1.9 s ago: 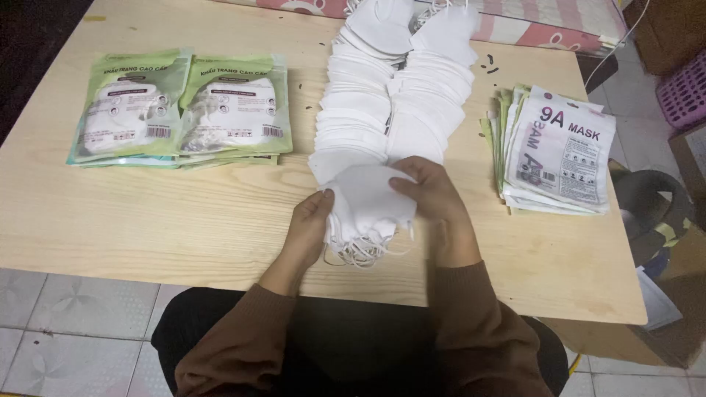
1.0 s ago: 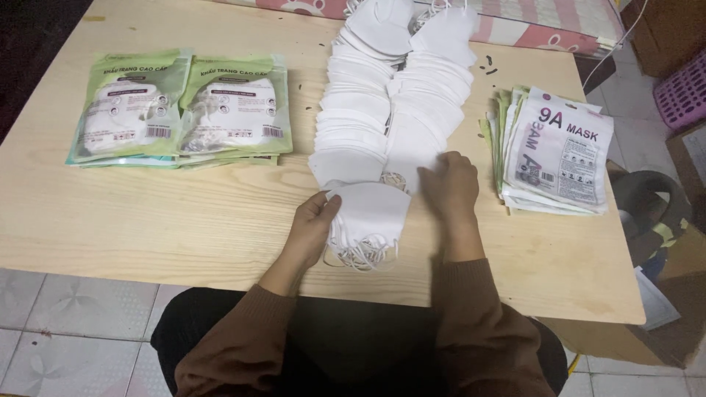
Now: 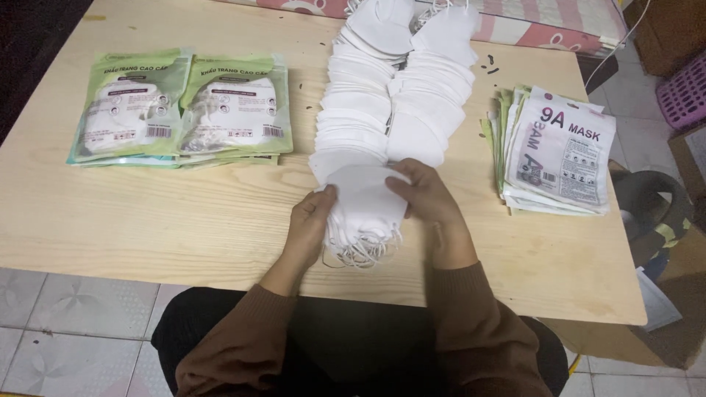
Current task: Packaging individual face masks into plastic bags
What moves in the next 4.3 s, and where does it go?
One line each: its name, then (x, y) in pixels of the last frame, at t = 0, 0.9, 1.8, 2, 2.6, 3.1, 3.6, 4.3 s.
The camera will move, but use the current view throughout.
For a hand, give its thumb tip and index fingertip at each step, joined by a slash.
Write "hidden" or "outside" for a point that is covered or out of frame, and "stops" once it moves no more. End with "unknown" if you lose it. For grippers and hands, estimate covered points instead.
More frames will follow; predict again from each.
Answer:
stack of white masks: (360, 223) (362, 234) (360, 209) (359, 194) (362, 183) (357, 188) stops
white folded mask: (367, 198) (365, 227) (362, 201) hidden hidden hidden hidden hidden
white folded mask: hidden hidden (417, 155) (418, 154) (423, 150) (381, 181) (372, 185) (362, 189)
left hand: (332, 189)/(342, 193) (350, 203)/(353, 202) (340, 187)/(343, 184) (337, 172)/(340, 170) (341, 166)/(342, 161) (334, 166)/(345, 161) (340, 170)/(351, 164) (326, 169)/(336, 164)
right hand: (389, 182)/(387, 177) (355, 177)/(383, 138) (430, 161)/(448, 136) (432, 161)/(444, 144) (441, 152)/(445, 154) (402, 165)/(409, 158) (387, 170)/(394, 164) (425, 166)/(447, 143)

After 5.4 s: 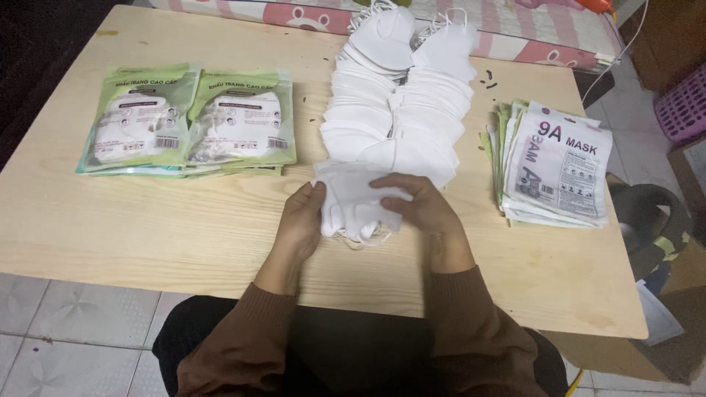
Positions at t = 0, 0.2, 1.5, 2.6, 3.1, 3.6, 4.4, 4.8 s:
white folded mask: (373, 200) (364, 198) (357, 200) hidden hidden hidden hidden hidden
white folded mask: hidden hidden (412, 166) (363, 203) (361, 203) (359, 202) hidden hidden
white folded mask: hidden hidden hidden hidden (421, 159) (431, 146) (366, 199) (365, 206)
right hand: (382, 203)/(373, 183) (371, 207)/(363, 183) (432, 169)/(436, 166) (377, 186)/(376, 184) (425, 179)/(449, 153) (446, 155)/(447, 151) (374, 190)/(374, 190) (372, 196)/(372, 194)

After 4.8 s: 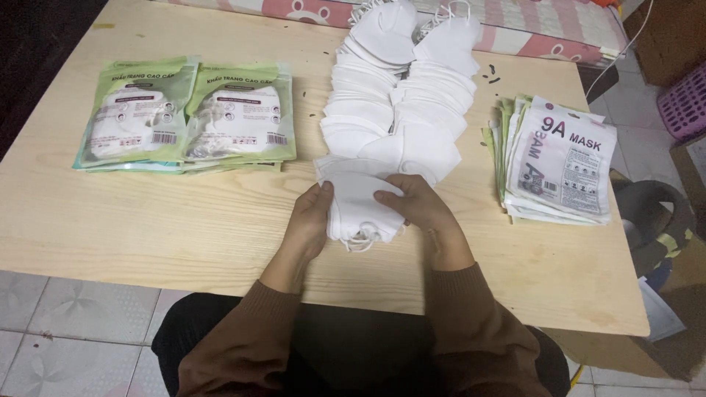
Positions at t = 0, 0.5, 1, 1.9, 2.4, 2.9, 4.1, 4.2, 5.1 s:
stack of white masks: (361, 206) (363, 207) (362, 205) (362, 205) (361, 206) (365, 207) (355, 199) (358, 199) (284, 161)
white folded mask: hidden hidden (427, 154) (425, 155) (369, 196) (367, 201) hidden hidden hidden
white folded mask: hidden hidden hidden hidden hidden (397, 155) (374, 182) (365, 188) (283, 154)
left hand: (328, 182)/(343, 178) (333, 183)/(343, 180) (333, 183)/(341, 180) (332, 183)/(339, 182) (330, 181)/(342, 178) (336, 185)/(344, 180) (327, 180)/(334, 175) (325, 178)/(330, 171) (249, 157)/(251, 144)
right hand: (373, 193)/(373, 191) (391, 173)/(391, 169) (428, 174)/(461, 144) (452, 147)/(457, 146) (387, 184)/(388, 183) (415, 160)/(431, 145) (402, 173)/(404, 169) (395, 180)/(398, 175) (360, 196)/(392, 150)

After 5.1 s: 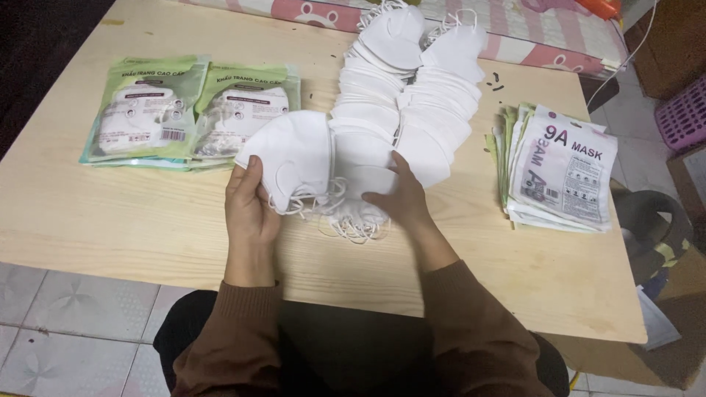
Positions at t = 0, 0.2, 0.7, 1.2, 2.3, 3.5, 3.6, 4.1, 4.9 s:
stack of white masks: (289, 161) (289, 162) (355, 202) (362, 209) stops
white folded mask: (289, 153) (289, 154) (357, 196) hidden hidden hidden hidden hidden hidden
white folded mask: hidden hidden (424, 161) (427, 160) (368, 205) hidden hidden hidden hidden
white folded mask: hidden hidden hidden hidden (421, 160) (375, 204) (370, 204) (366, 204) hidden
left hand: (256, 156)/(257, 143) (256, 157)/(257, 143) (325, 182)/(326, 172) (338, 199)/(347, 187) (339, 189)/(344, 186) (335, 185)/(346, 188) (336, 186)/(347, 188) (335, 189)/(343, 190) (331, 190)/(339, 184)
right hand: (363, 197)/(395, 153) (364, 196)/(380, 165) (421, 171)/(451, 149) (450, 153)/(454, 153) (419, 176)/(449, 152) (387, 185)/(389, 181) (385, 185)/(387, 182) (421, 167)/(438, 149) (443, 158)/(457, 153)

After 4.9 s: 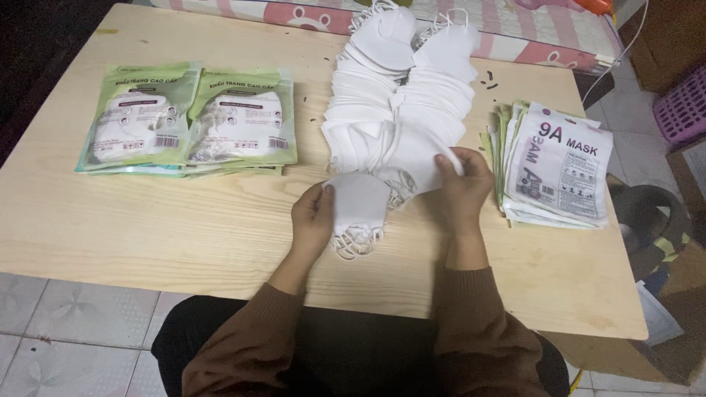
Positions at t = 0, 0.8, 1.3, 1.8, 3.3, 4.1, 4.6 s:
white folded mask: (422, 158) (371, 197) (367, 193) (367, 199) (359, 200) hidden hidden
white folded mask: hidden hidden hidden hidden (412, 158) (361, 201) (362, 201)
right hand: (437, 155)/(450, 150) (385, 182)/(388, 172) (395, 174)/(394, 169) (386, 183)/(387, 177) (448, 149)/(443, 148) (377, 190)/(379, 186) (416, 174)/(439, 149)

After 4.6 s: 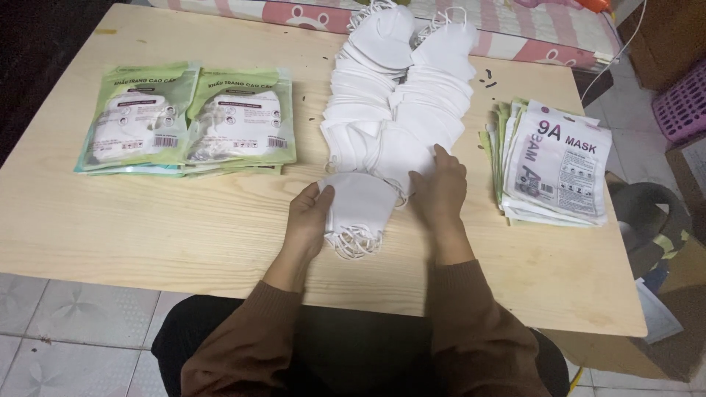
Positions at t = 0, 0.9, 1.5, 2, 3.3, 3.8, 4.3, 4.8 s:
white folded mask: (407, 154) (366, 196) (362, 201) hidden hidden hidden hidden hidden
white folded mask: hidden hidden (406, 153) (414, 154) (363, 196) hidden hidden hidden
white folded mask: hidden hidden hidden hidden (402, 158) (375, 191) (370, 200) (358, 195)
left hand: (331, 188)/(336, 180) (330, 186)/(336, 181) (335, 195)/(316, 169) (335, 199)/(342, 189) (332, 191)/(335, 180) (323, 188)/(332, 181) (338, 192)/(345, 184) (318, 183)/(327, 180)
right hand: (416, 175)/(439, 149) (384, 182)/(388, 178) (414, 170)/(435, 150) (442, 153)/(444, 151) (420, 161)/(426, 158) (402, 176)/(405, 171) (383, 183)/(384, 181) (408, 175)/(432, 150)

